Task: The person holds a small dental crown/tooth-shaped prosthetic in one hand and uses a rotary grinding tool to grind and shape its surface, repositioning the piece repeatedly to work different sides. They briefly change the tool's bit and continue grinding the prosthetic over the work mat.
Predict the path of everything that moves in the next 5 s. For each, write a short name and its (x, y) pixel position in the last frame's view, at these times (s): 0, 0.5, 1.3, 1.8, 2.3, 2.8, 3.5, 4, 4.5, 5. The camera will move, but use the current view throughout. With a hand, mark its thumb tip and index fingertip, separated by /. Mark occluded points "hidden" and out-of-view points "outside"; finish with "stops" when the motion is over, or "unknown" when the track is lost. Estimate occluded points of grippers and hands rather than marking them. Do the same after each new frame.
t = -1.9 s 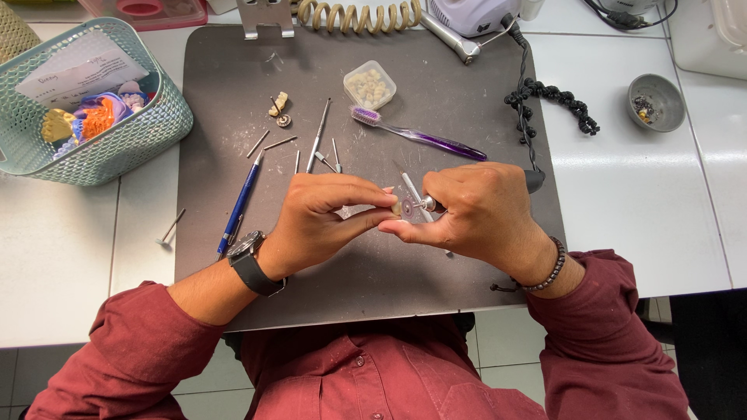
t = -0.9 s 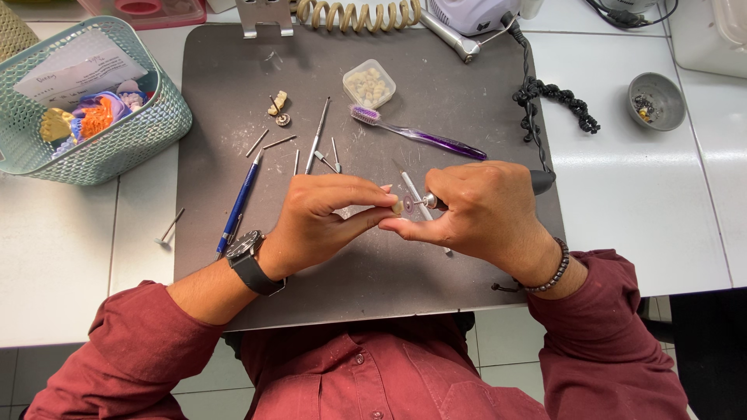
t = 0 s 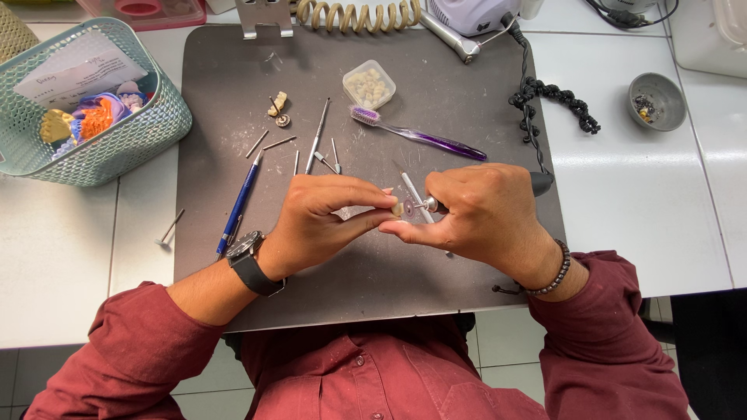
small tooth-shaped dental crown: (398, 210) (397, 210) (397, 211) (395, 209) (395, 211) (396, 213) (389, 203) (392, 206) (394, 194) (398, 194)
black rotary grinding handpiece: (486, 194) (485, 195) (485, 195) (484, 197) (484, 196) (472, 207) (460, 206) (460, 206) (468, 197) (473, 196)
grinding disc bit: (411, 207) (409, 212) (410, 206) (408, 213) (408, 210) (455, 252) (444, 247) (446, 241) (426, 249) (436, 245)
left hand: (387, 221)/(390, 199) (386, 219)/(390, 200) (388, 221)/(393, 200) (386, 218)/(389, 198) (387, 222)/(391, 202) (388, 225)/(388, 205) (390, 211)/(387, 196) (387, 218)/(392, 194) (384, 207)/(392, 187) (388, 202)/(387, 185)
right hand: (386, 234)/(455, 215) (384, 233)/(452, 216) (385, 236)/(453, 214) (383, 233)/(452, 218) (384, 236)/(453, 216) (411, 219)/(411, 202) (405, 212)/(401, 194) (404, 211)/(398, 198) (405, 207)/(401, 188) (408, 199)/(409, 183)

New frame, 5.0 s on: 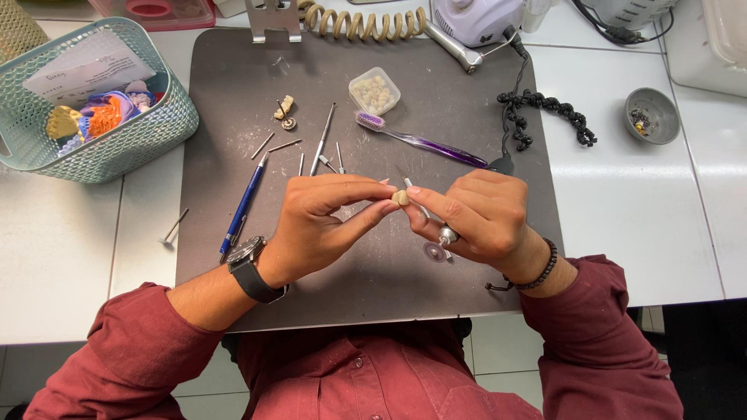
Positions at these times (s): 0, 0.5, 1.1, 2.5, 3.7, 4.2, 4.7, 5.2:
small tooth-shaped dental crown: (400, 198) (402, 198) (403, 202) (400, 222) stops
grinding disc bit: (437, 250) (437, 242) (459, 214) (410, 219) stops
left hand: (390, 207)/(390, 190) (391, 209)/(396, 190) (395, 215)/(401, 194) (385, 235)/(401, 211) stops
right hand: (410, 204)/(411, 188) (411, 206)/(411, 189) (410, 213)/(411, 189) (387, 234)/(454, 219) stops

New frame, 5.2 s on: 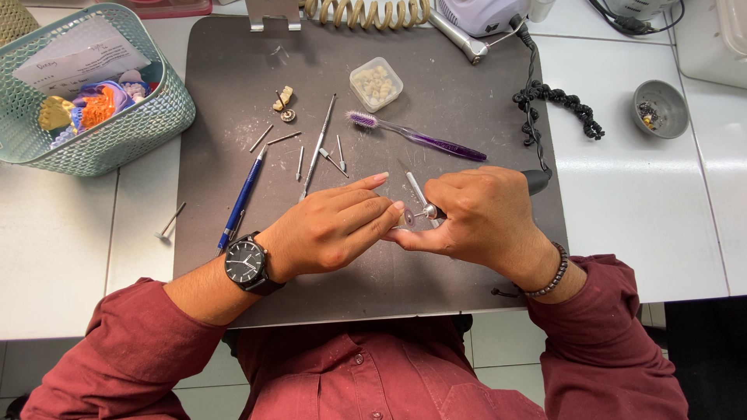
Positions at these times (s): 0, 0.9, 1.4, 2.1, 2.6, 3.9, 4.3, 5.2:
small tooth-shaped dental crown: (402, 218) (401, 215) (402, 229) (401, 224) (402, 219) (386, 190) stops
black rotary grinding handpiece: (483, 196) (483, 198) (486, 199) (485, 198) (485, 197) (465, 190) (449, 169) (504, 101)
grinding disc bit: (412, 216) (411, 221) (436, 241) (412, 223) (414, 221) (428, 199) (418, 165) (522, 31)
left hand: (388, 232)/(404, 207) (388, 227)/(400, 204) (383, 238)/(397, 208) (387, 234)/(400, 207) (388, 230)/(399, 202) (362, 202)/(381, 182) (390, 211)/(382, 181) (580, 120)/(560, 136)
right hand: (389, 232)/(458, 219) (386, 230)/(453, 221) (394, 244)/(458, 221) (393, 231)/(455, 221) (388, 233)/(454, 219) (409, 197)/(448, 197) (430, 180)/(438, 141) (458, 142)/(475, 130)

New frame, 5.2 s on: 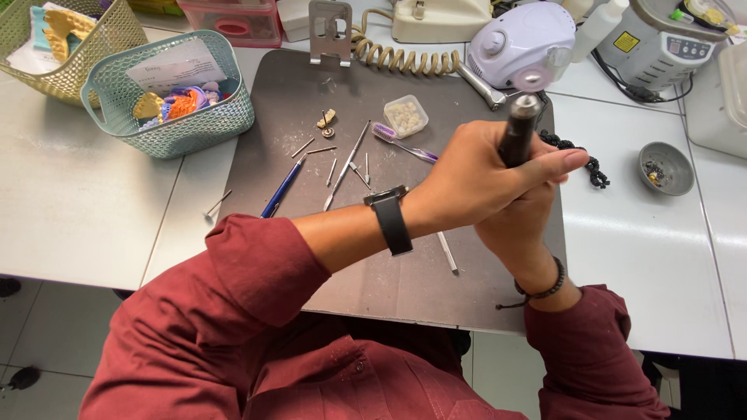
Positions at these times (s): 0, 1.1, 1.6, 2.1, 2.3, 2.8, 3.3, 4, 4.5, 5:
black rotary grinding handpiece: (516, 140) (459, 143) (454, 148) (438, 162) (437, 163) (440, 169) (441, 164) (449, 158) (427, 182) (427, 182)
grinding disc bit: (531, 82) hidden hidden hidden hidden (278, 123) stops
thin metal bur bit: (302, 148) (302, 148) (343, 130) (398, 105) (398, 104) (405, 119) hidden hidden (365, 126) (379, 126)
left hand: (579, 160)/(563, 174) (277, 117)/(288, 110) (307, 136)/(318, 126) (375, 92)/(391, 84) (375, 89)/(390, 80) (401, 122)/(415, 111) (325, 181)/(334, 163) outside (359, 136)/(364, 96) (370, 131)/(378, 89)
right hand: (474, 173)/(489, 164) (435, 183)/(454, 190) (433, 185)/(451, 191) (423, 191)/(440, 198) (422, 194)/(438, 201) (423, 195)/(436, 200) (422, 190)/(445, 202) (427, 185)/(452, 197) (412, 202)/(429, 205) (412, 202)/(429, 206)

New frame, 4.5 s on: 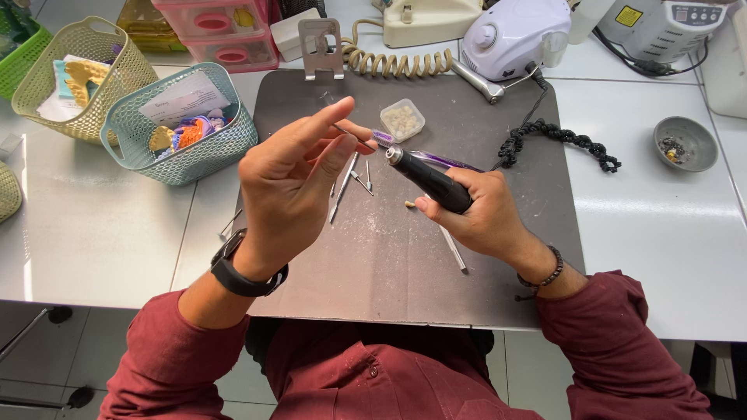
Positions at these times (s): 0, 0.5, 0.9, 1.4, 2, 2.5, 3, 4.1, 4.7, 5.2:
small tooth-shaped dental crown: (410, 204) (410, 204) (410, 204) hidden hidden hidden (416, 188) (421, 184) (434, 210) (437, 203)
black rotary grinding handpiece: (432, 182) (432, 182) (445, 170) (522, 151) (522, 137) (577, 149) (565, 187) (594, 210) (710, 328) hidden
thin metal bur bit: (356, 136) (370, 135) (404, 120) (439, 148) (476, 177) (475, 151) (458, 180) (576, 313) hidden hidden
left hand: (353, 146)/(352, 107) (364, 140)/(366, 99) (420, 179)/(396, 83) (529, 169)/(543, 127) (420, 220)/(424, 204) (390, 158)/(396, 153) (406, 197)/(411, 179) (418, 197)/(422, 176) (423, 215)/(433, 200) (426, 210)/(435, 192)
right hand: (418, 203)/(435, 206) (419, 204)/(436, 206) (429, 206)/(446, 209) (478, 155)/(506, 133) (547, 108)/(521, 127) (526, 145)/(531, 134) (498, 191)/(498, 170) (562, 244)/(559, 250) (704, 374)/(705, 342) outside

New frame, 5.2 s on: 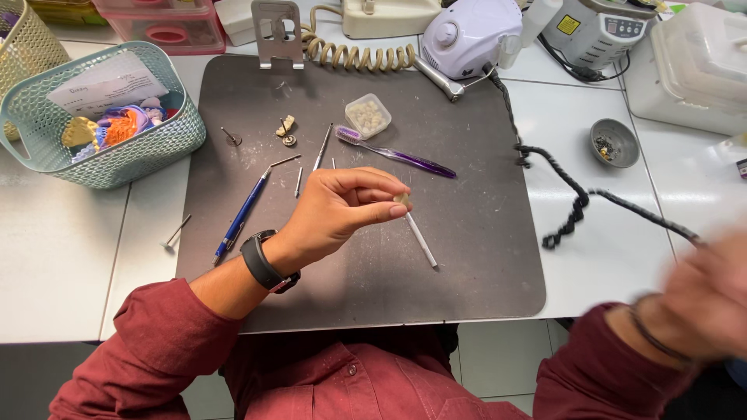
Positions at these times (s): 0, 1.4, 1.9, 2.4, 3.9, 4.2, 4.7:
right hand: (711, 283)/(709, 254) (423, 203)/(433, 189) (420, 207)/(429, 191) stops

